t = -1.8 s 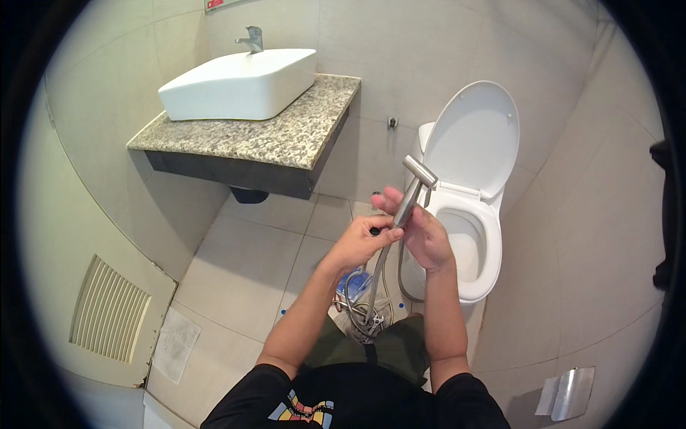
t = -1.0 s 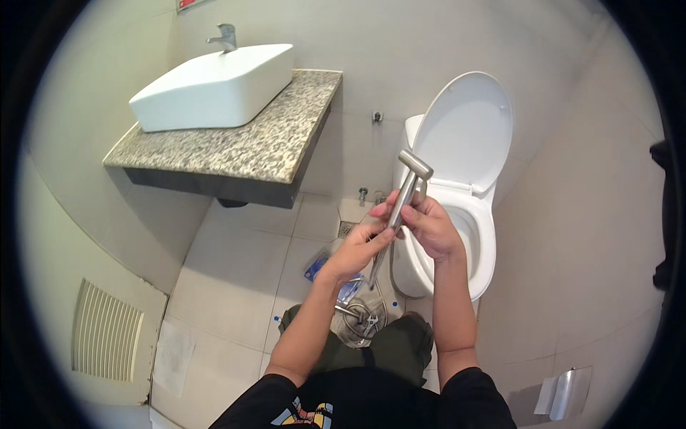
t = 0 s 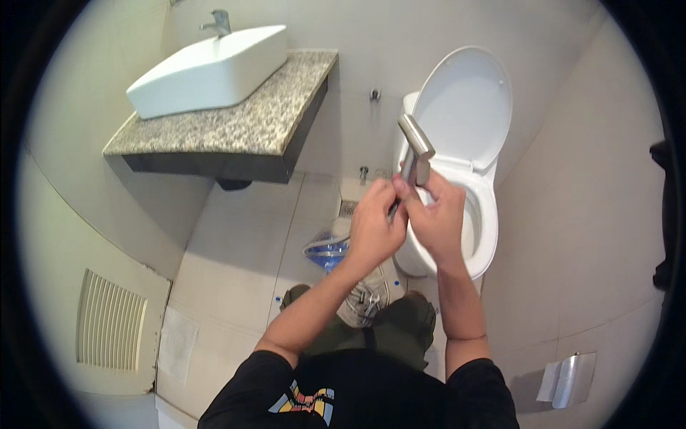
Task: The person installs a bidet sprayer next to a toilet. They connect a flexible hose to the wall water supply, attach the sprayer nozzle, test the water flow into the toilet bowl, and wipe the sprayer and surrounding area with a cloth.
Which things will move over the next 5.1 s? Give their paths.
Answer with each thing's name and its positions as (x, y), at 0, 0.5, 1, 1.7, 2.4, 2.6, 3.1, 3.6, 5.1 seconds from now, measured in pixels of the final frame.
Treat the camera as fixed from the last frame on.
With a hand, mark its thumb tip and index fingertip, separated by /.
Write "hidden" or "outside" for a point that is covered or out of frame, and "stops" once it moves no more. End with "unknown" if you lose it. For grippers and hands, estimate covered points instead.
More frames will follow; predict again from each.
steel bidet sprayer: (413, 153) (395, 82) (379, 69) (376, 79) (376, 79) (376, 79) (379, 83) (371, 79) hidden
flexible metal bidet hose: (392, 212) (383, 170) (344, 142) (363, 151) (357, 153) (363, 155) (353, 151) (354, 134) (364, 182)
small black rubber washer: hidden hidden hidden hidden (352, 232) (353, 235) (356, 243) (358, 252) (232, 184)
left hand: (407, 203)/(400, 195) (374, 195)/(360, 165) (371, 219)/(385, 237) (350, 220)/(369, 215) (360, 197)/(358, 184) (358, 208)/(359, 199) (367, 211)/(373, 204) (359, 185)/(355, 175) (383, 230)/(373, 215)
right hand: (400, 185)/(405, 173) (390, 97)/(393, 97) (378, 82)/(383, 78) (373, 90)/(388, 87) (380, 181)/(378, 175) (380, 89)/(391, 90) (384, 79)/(382, 73) (346, 148)/(336, 159) (317, 179)/(320, 177)

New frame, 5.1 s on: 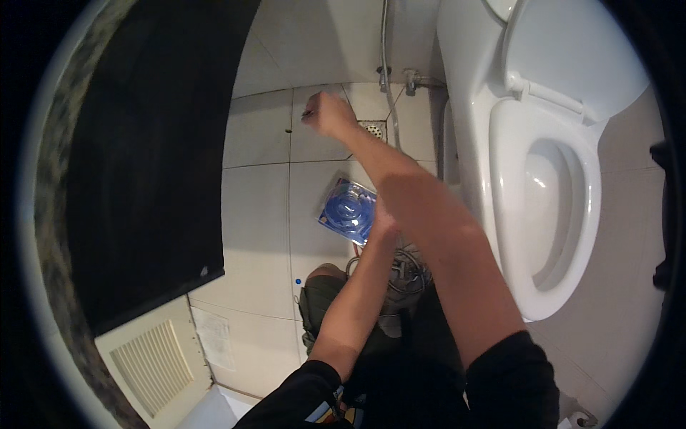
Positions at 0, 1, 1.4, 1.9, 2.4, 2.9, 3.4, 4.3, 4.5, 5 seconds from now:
flexible metal bidet hose: (391, 107) (389, 150) (380, 141) (371, 129) (379, 138) (386, 147) (386, 146) (370, 143) (399, 135) (408, 120)
small black rubber washer: (287, 131) (287, 131) (287, 131) (301, 136) (314, 141) (327, 146) (334, 150) (367, 99) hidden hidden
left hand: (430, 194)/(412, 164) (242, 191)/(234, 185) (220, 191)/(215, 187) (181, 172)/(176, 170) (207, 170)/(204, 166) (323, 163)/(320, 158) (331, 164)/(327, 158) (277, 204)/(256, 208) stops
right hand: (306, 118)/(313, 111) (336, 168)/(326, 170) (337, 169)/(328, 170) (340, 175)/(332, 176) (333, 166)/(322, 171) (335, 164)/(324, 163) (338, 171)/(325, 166) (392, 113)/(385, 106) (415, 86)/(406, 81) (403, 74)/(401, 75)

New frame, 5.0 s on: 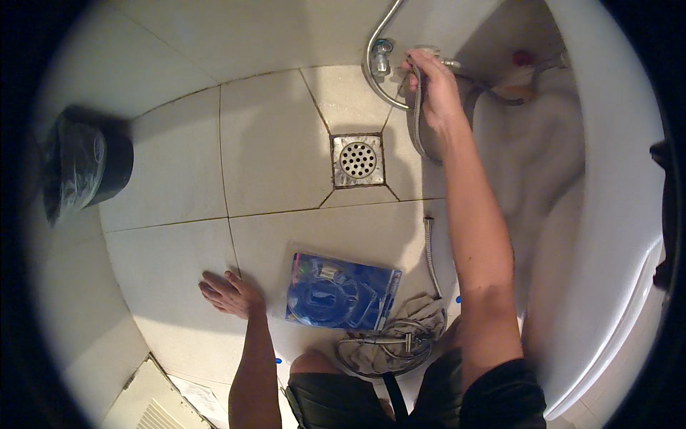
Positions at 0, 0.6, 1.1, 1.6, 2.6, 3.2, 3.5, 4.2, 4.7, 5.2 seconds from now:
flexible metal bidet hose: (418, 134) (415, 120) (406, 114) (387, 97) (371, 79) (363, 82) (363, 80) (391, 85) (394, 88) (398, 91)
right hand: (415, 53)/(406, 54) (408, 57)/(397, 53) (401, 54)/(392, 45) (400, 56)/(393, 50) (394, 36)/(404, 39) (395, 43)/(406, 40) (381, 38)/(400, 34) (409, 52)/(399, 42) (386, 46)/(402, 48) (379, 48)/(399, 54)

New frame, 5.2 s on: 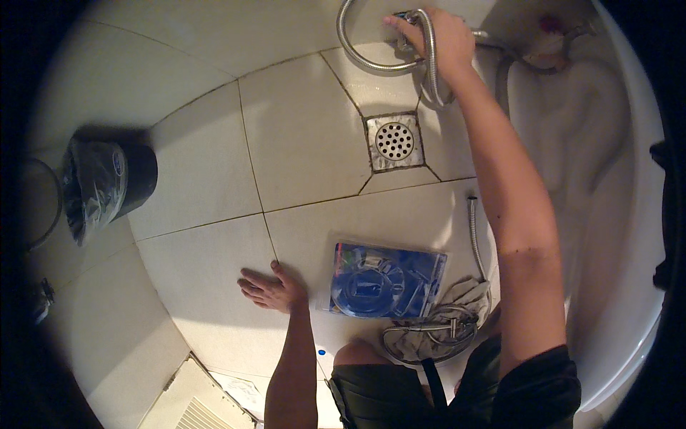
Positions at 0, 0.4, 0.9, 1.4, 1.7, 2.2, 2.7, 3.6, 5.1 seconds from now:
flexible metal bidet hose: (427, 66) (427, 68) (425, 66) (424, 65) (421, 65) (422, 66) (408, 71) (393, 67) (413, 71)
right hand: (401, 23)/(421, 28) (403, 24)/(418, 25) (398, 24)/(418, 27) (397, 19)/(418, 21) (386, 15)/(423, 26) (399, 20)/(418, 20) (400, 22)/(425, 33) (414, 22)/(420, 17) (423, 24)/(425, 26)

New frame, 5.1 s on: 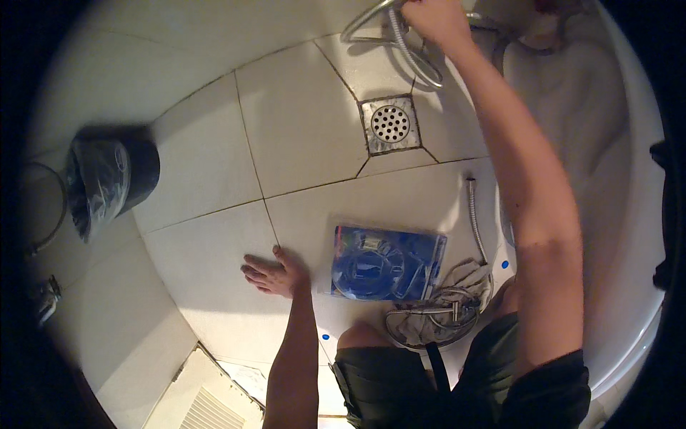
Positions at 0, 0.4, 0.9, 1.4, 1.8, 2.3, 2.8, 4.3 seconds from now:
flexible metal bidet hose: (405, 51) (350, 51) (361, 52) stops
adjustable steel wrench: hidden hidden hidden hidden hidden (466, 305) (480, 313) (425, 19)
right hand: (414, 6)/(417, 7) outside (440, 27)/(453, 41) (461, 285)/(465, 287) (415, 349)/(414, 351) (456, 312)/(461, 309) (468, 314)/(471, 309) (429, 18)/(430, 25)

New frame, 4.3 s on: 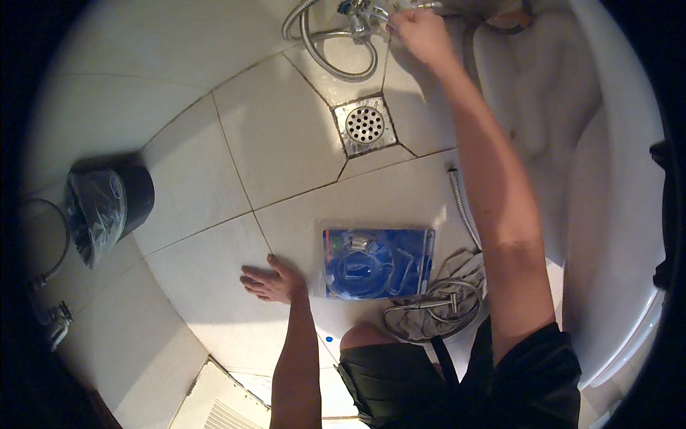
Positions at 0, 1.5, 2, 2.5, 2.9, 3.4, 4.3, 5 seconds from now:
adjustable steel wrench: (388, 19) (363, 44) (390, 20) (393, 13) (375, 27) (379, 43) (350, 19) (378, 48)
right hand: (392, 17)/(395, 24) (355, 53)/(347, 55) (394, 15)/(395, 30) (393, 6)/(402, 20) (380, 31)/(374, 34) (371, 24)/(364, 34) (308, 46)/(322, 46) (372, 38)/(375, 57)

